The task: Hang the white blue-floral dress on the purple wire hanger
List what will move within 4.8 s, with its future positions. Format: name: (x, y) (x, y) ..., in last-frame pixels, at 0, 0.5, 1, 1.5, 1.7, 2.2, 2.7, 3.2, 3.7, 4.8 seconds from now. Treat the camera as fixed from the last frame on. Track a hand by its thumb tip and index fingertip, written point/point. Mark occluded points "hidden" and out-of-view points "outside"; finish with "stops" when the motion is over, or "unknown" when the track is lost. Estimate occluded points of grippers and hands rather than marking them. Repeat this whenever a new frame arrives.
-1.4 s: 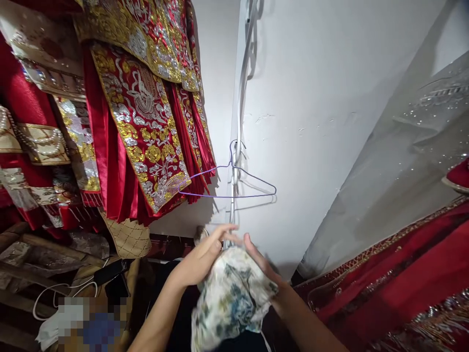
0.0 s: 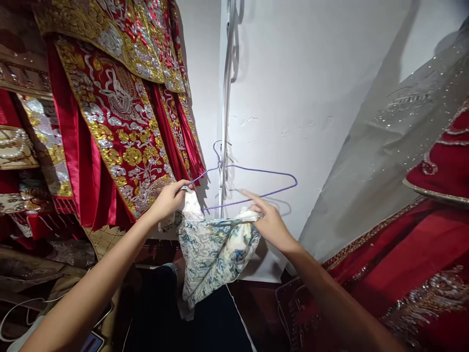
white blue-floral dress: (214, 249) (226, 225) (217, 230) (218, 219) (202, 278) (140, 297) (214, 227) (209, 237) (206, 238) (205, 225)
purple wire hanger: (238, 184) (218, 174) (219, 180) (207, 170) (189, 205) (170, 222) (231, 175) (217, 187) stops
left hand: (185, 189)/(194, 186) (173, 171)/(170, 171) (185, 179)/(180, 193) (186, 173)/(189, 172) (185, 192)/(191, 194) (226, 218)/(216, 218) (173, 218)/(185, 213) (207, 276)/(199, 260) (203, 286)/(200, 267) (222, 275)/(228, 268)
right hand: (252, 218)/(242, 193) (275, 178)/(273, 187) (274, 197)/(259, 198) (285, 197)/(251, 198) (250, 284)/(227, 270) (218, 241)/(223, 209) (268, 212)/(277, 184) (225, 242)/(229, 213) (221, 259)/(219, 247) (228, 265)/(228, 277)

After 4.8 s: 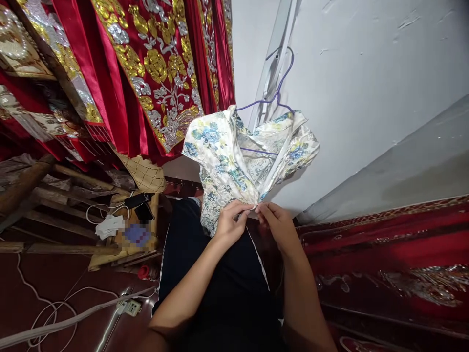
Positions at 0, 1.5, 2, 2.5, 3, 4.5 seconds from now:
white blue-floral dress: (238, 166) (251, 166) (246, 220) (244, 190) (231, 186) (258, 174)
purple wire hanger: (262, 122) (262, 122) (262, 122) (262, 122) (262, 122) (276, 103)
left hand: (252, 211)/(258, 207) (201, 150)/(200, 160) (247, 188)/(248, 190) (231, 180)/(223, 189) (203, 168)/(202, 168) (226, 107)/(227, 108)
right hand: (260, 205)/(257, 214) (264, 183)/(259, 189) (269, 185)/(248, 191) (273, 159)/(271, 151) (285, 155)/(279, 153) (357, 144)/(316, 148)

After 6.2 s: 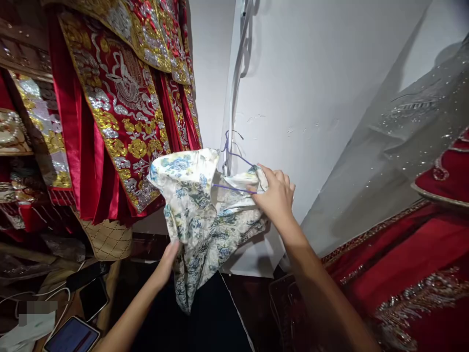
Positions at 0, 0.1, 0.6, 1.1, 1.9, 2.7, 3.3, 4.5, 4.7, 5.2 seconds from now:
white blue-floral dress: (205, 215) (203, 222) (210, 226) (209, 221) (208, 223) (208, 224) (207, 224) (207, 222) (207, 230) (209, 233)
purple wire hanger: (224, 168) (222, 179) (223, 184) stops
right hand: (253, 184)/(258, 165) (251, 199)/(251, 179) (221, 257)/(223, 273) (211, 266)/(213, 283) (218, 262)/(218, 273) (223, 246)/(226, 257) (224, 214)/(230, 222) (231, 175)/(232, 177) (233, 178)/(233, 180) (237, 188)/(236, 190)

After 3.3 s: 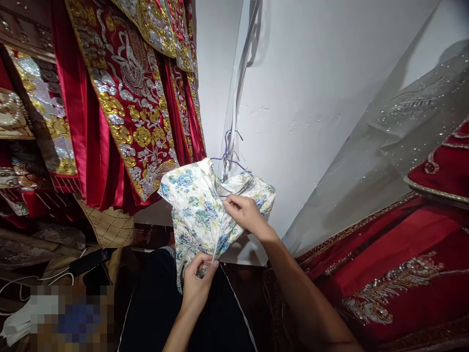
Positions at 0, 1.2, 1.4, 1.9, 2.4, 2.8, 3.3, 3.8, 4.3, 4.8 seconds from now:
white blue-floral dress: (209, 213) (210, 211) (210, 218) (211, 221) (211, 223) (204, 215) (198, 207) (206, 215) (222, 220) (221, 242)
left hand: (218, 262)/(216, 265) (222, 251)/(224, 250) (220, 203)/(224, 197) (231, 172)/(233, 174) (229, 169)/(230, 171) (197, 152)/(199, 153) (146, 169)/(144, 172) (170, 195)/(170, 187) (211, 214)/(210, 212) (234, 222)/(240, 218)
right hand: (226, 204)/(231, 211) (235, 166)/(235, 168) (237, 169)/(236, 171) (239, 178)/(238, 181) (232, 184)/(231, 186) (228, 199)/(228, 203) (221, 218)/(220, 222) (223, 239)/(223, 241) (227, 244)/(230, 245) (234, 209)/(218, 214)

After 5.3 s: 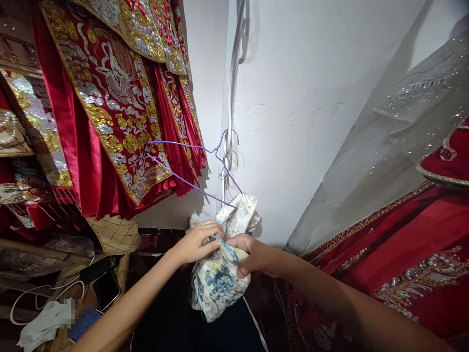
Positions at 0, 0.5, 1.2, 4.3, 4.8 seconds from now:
white blue-floral dress: (220, 266) (220, 271) (213, 233) (228, 273) (185, 278)
purple wire hanger: (204, 171) (204, 171) (204, 171) (205, 229) (198, 213)
left hand: (223, 244)/(230, 245) (226, 233)/(236, 236) (185, 227)/(178, 233) (204, 213)/(203, 225) (199, 178)/(207, 201)
right hand: (235, 277)/(231, 269) (237, 306)/(238, 295) (238, 195)/(229, 184) (246, 246)/(244, 253) unknown

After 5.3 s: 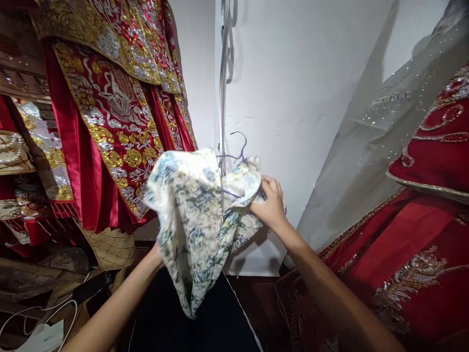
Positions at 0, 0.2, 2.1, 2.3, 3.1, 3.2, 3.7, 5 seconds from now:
white blue-floral dress: (202, 215) (207, 210) (210, 232) (203, 223) (211, 222) (212, 226) (209, 225) (207, 279)
purple wire hanger: (233, 171) (229, 164) (222, 178) stops
left hand: (175, 216)/(192, 219) (186, 235)/(195, 230) (219, 287)/(210, 276) (219, 272)/(207, 253) (212, 246)/(215, 243) (211, 228)/(213, 217) (197, 174)/(197, 175) (201, 237)/(204, 222)
right hand: (246, 200)/(251, 179) (244, 190)/(247, 176) (230, 244)/(235, 258) (221, 259)/(225, 272) (231, 178)/(229, 184) (227, 182)/(226, 190) (226, 211)/(226, 221) (201, 255)/(201, 244)

